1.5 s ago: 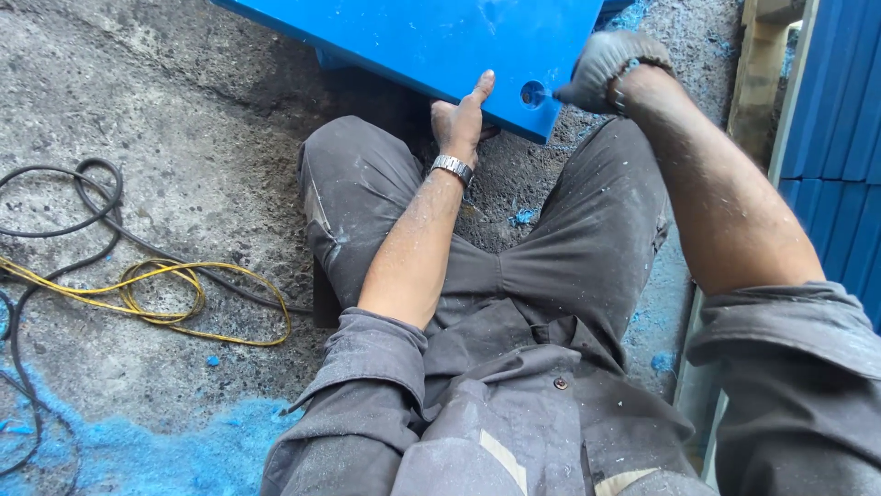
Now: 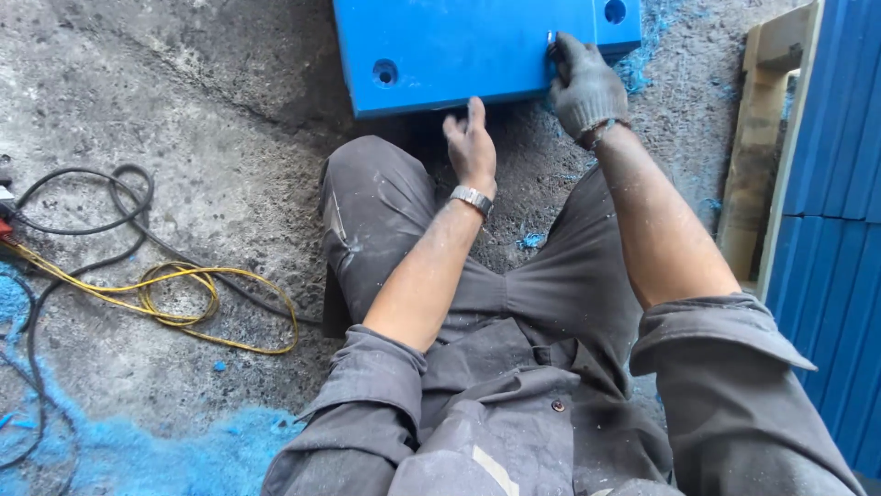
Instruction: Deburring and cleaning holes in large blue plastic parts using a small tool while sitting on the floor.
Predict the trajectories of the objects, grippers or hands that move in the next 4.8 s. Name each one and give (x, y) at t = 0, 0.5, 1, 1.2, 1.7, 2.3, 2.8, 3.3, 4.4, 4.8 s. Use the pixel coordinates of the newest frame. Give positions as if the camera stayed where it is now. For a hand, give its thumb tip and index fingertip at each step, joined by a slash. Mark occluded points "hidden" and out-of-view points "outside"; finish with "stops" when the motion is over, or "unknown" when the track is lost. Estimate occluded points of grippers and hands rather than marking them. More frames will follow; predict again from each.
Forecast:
small deburring tool: (555, 50) (463, 143) (453, 107) (460, 104) (472, 105) (488, 106) (598, 24) (560, 47) (528, 119) (532, 123)
blue plastic plate with corner holes: (471, 39) (455, 63) (462, 54) (462, 53) (465, 53) (472, 45) (451, 18) (436, 26) (467, 68) (462, 70)
left hand: (472, 100)/(463, 115) (393, 92)/(365, 97) (401, 91)/(404, 112) (401, 93)/(405, 112) (400, 97)/(407, 111) (451, 131)/(447, 152) (371, 100)/(377, 103) (429, 84)/(405, 88) (465, 107)/(452, 122) (467, 106)/(451, 117)
right hand: (552, 83)/(554, 36) (462, 167)/(464, 124) (462, 113)/(459, 96) (479, 108)/(476, 94) (445, 128)/(463, 124) (497, 117)/(504, 106) (600, 45)/(608, 11) (560, 89)/(559, 49) (533, 122)/(534, 114) (496, 121)/(515, 121)

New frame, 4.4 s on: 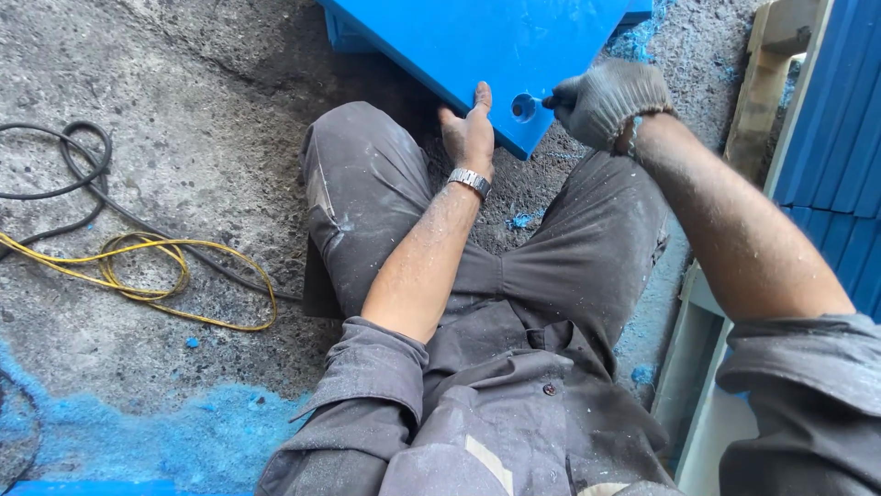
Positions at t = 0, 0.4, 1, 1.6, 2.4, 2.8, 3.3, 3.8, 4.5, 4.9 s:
small deburring tool: (551, 102) (555, 106) (561, 113) (579, 7) (484, 123) (513, 104) (492, 85) (542, 74) (607, 58) (596, 72)
blue plastic plate with corner holes: (489, 41) (484, 43) (486, 36) (477, 3) (480, 29) (495, 34) (487, 33) (495, 37) stops
left hand: (484, 84)/(466, 98) (486, 83)/(466, 94) (472, 76)/(418, 81) (381, 34)/(373, 22) (375, 40)/(351, 36) (429, 58)/(375, 49) (421, 54)/(375, 46) stops
right hand: (557, 106)/(557, 97) (518, 101)/(537, 103) (561, 120)/(569, 134) (576, 21)/outside (483, 140)/(488, 117) (516, 112)/(519, 100) (505, 87)/(507, 72) (484, 119)/(501, 117) (603, 71)/(606, 60) (594, 86)/(601, 67)

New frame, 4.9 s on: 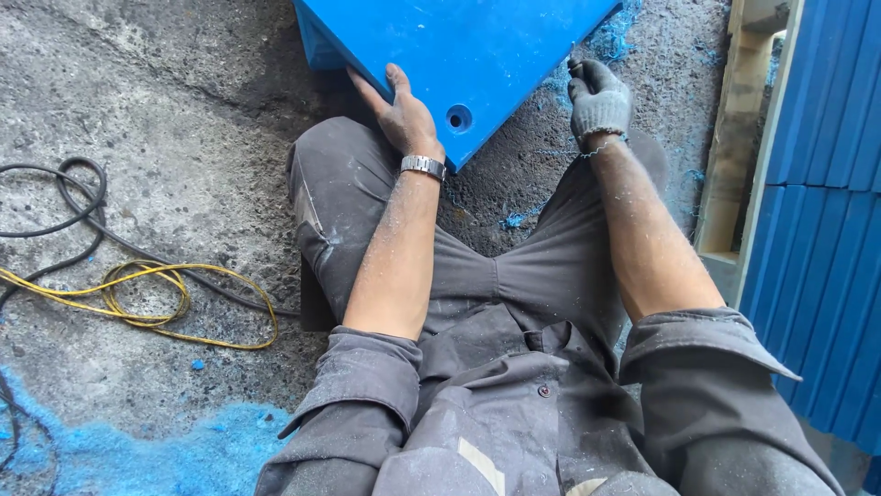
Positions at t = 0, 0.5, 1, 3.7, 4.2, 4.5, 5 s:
small deburring tool: (574, 68) (516, 132) (500, 172) hidden hidden hidden (402, 95)
blue plastic plate with corner holes: (461, 48) (465, 58) (464, 61) outside outside outside (483, 4)
left hand: (390, 69)/(348, 65) (392, 69)/(350, 66) (400, 60)/(366, 69) (323, 64)/(365, 56) (324, 63)/(349, 58) (322, 70)/(363, 62) (315, 73)/(374, 67)
right hand: (573, 82)/(579, 62) (515, 147)/(516, 127) (499, 182)/(504, 176) unknown

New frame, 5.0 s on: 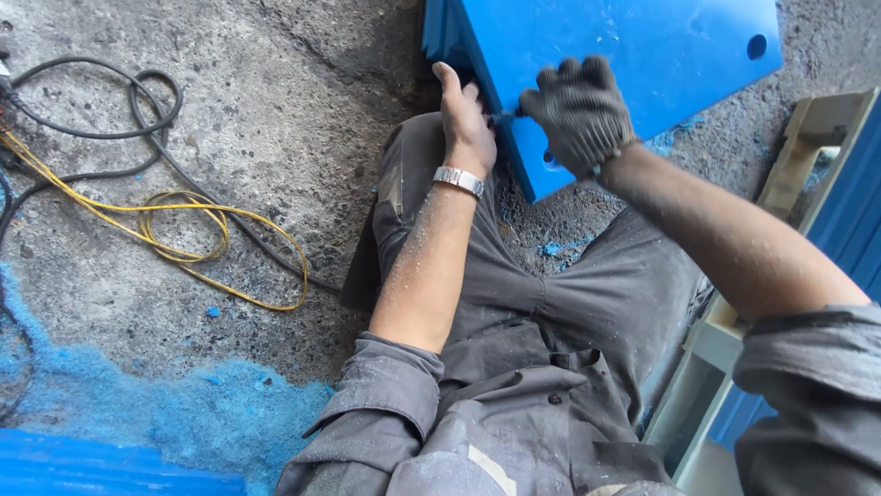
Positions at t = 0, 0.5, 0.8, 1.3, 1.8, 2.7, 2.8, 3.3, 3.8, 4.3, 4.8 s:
small deburring tool: (518, 112) (627, 177) (711, 91) (753, 54) (754, 151) outside outside outside outside outside (834, 371)
blue plastic plate with corner holes: (613, 48) (602, 80) (584, 61) (572, 13) (594, 57) (753, 346) (761, 402) outside outside outside hidden
left hand: (435, 67)/(481, 76) (469, 69)/(478, 66) (530, 97)/(472, 79) (508, 99)/(453, 77) (500, 77)/(472, 90) (655, 276)/(637, 277) (687, 338)/(664, 340) outside/(737, 465) outside (659, 278)/(648, 279) (542, 117)/(537, 119)
right hand: (546, 145)/(532, 112) (615, 187)/(616, 175) (685, 101)/(698, 104) (730, 52)/(750, 49) (718, 150)/(718, 170) outside outside outside outside outside (828, 357)/(833, 354)

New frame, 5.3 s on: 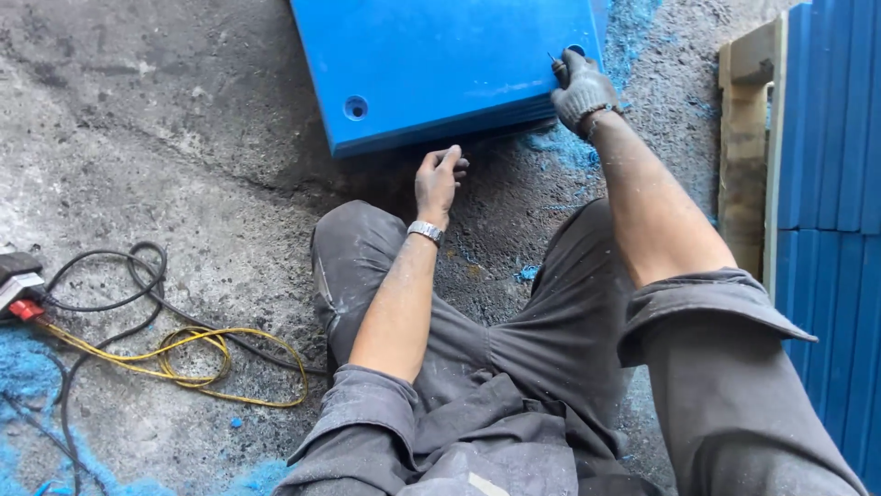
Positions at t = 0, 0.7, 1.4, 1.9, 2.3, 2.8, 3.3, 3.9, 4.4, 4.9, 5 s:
small deburring tool: (559, 69) (537, 152) (538, 139) (532, 143) (527, 147) (487, 172) (543, 116) (460, 159) (455, 146) (460, 136) (468, 144)
blue plastic plate with corner holes: (452, 48) (420, 99) (418, 104) (419, 104) (415, 104) (430, 83) (458, 86) (418, 88) (442, 86) stops
left hand: (455, 148)/(458, 152) (425, 130)/(420, 156) (423, 129)/(425, 152) (425, 128)/(419, 153) (421, 129)/(412, 154) (395, 130)/(374, 141) (445, 133)/(459, 142) (378, 125)/(377, 124) (385, 132)/(346, 132) (388, 132)/(350, 132) (389, 130)/(356, 132)
right hand: (558, 91)/(565, 53) (541, 163)/(554, 160) (542, 143)/(555, 139) (514, 148)/(536, 149) (523, 147)/(545, 141) (482, 189)/(492, 166) (533, 126)/(542, 94) (462, 176)/(468, 145) (459, 152)/(463, 142) (461, 137)/(472, 131) (465, 148)/(478, 146)

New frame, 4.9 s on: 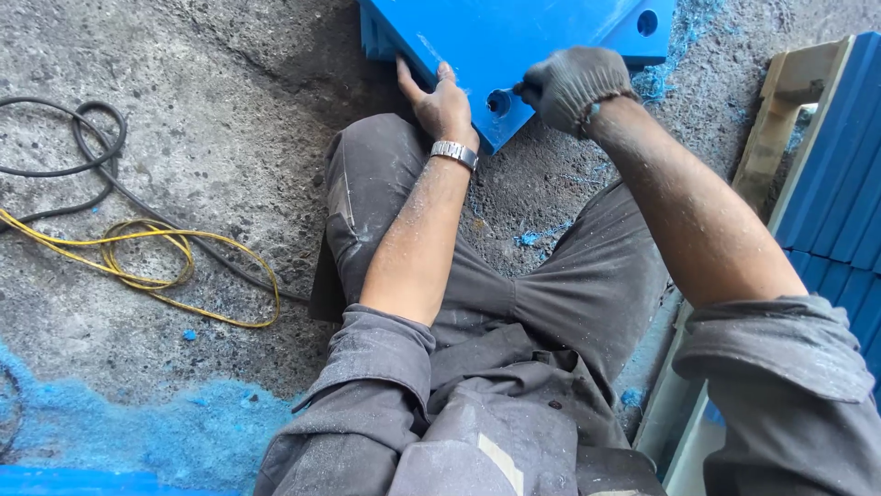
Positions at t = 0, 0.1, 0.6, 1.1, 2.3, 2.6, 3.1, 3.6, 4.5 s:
small deburring tool: (520, 90) (526, 100) (534, 100) (543, 99) outside outside (543, 160) (557, 157) (538, 118)
blue plastic plate with corner holes: (496, 34) (497, 34) (491, 33) (491, 36) outside outside (543, 65) (543, 72) (560, 68)
left hand: (441, 64)/(395, 53) (442, 63)/(401, 56) (441, 60)/(418, 73) (455, 64)/(414, 71) (462, 43)/(474, 55) (438, 60)/(440, 72) (437, 51)/(427, 48) (510, 120)/(480, 144) (498, 94)/(486, 122)
right hand: (522, 90)/(533, 88) (524, 104)/(534, 106) (497, 87)/(521, 82) (535, 97)/(552, 111) (622, 3)/outside (618, 28)/outside (544, 183)/(551, 137) (564, 173)/(568, 162) (554, 116)/(554, 107)

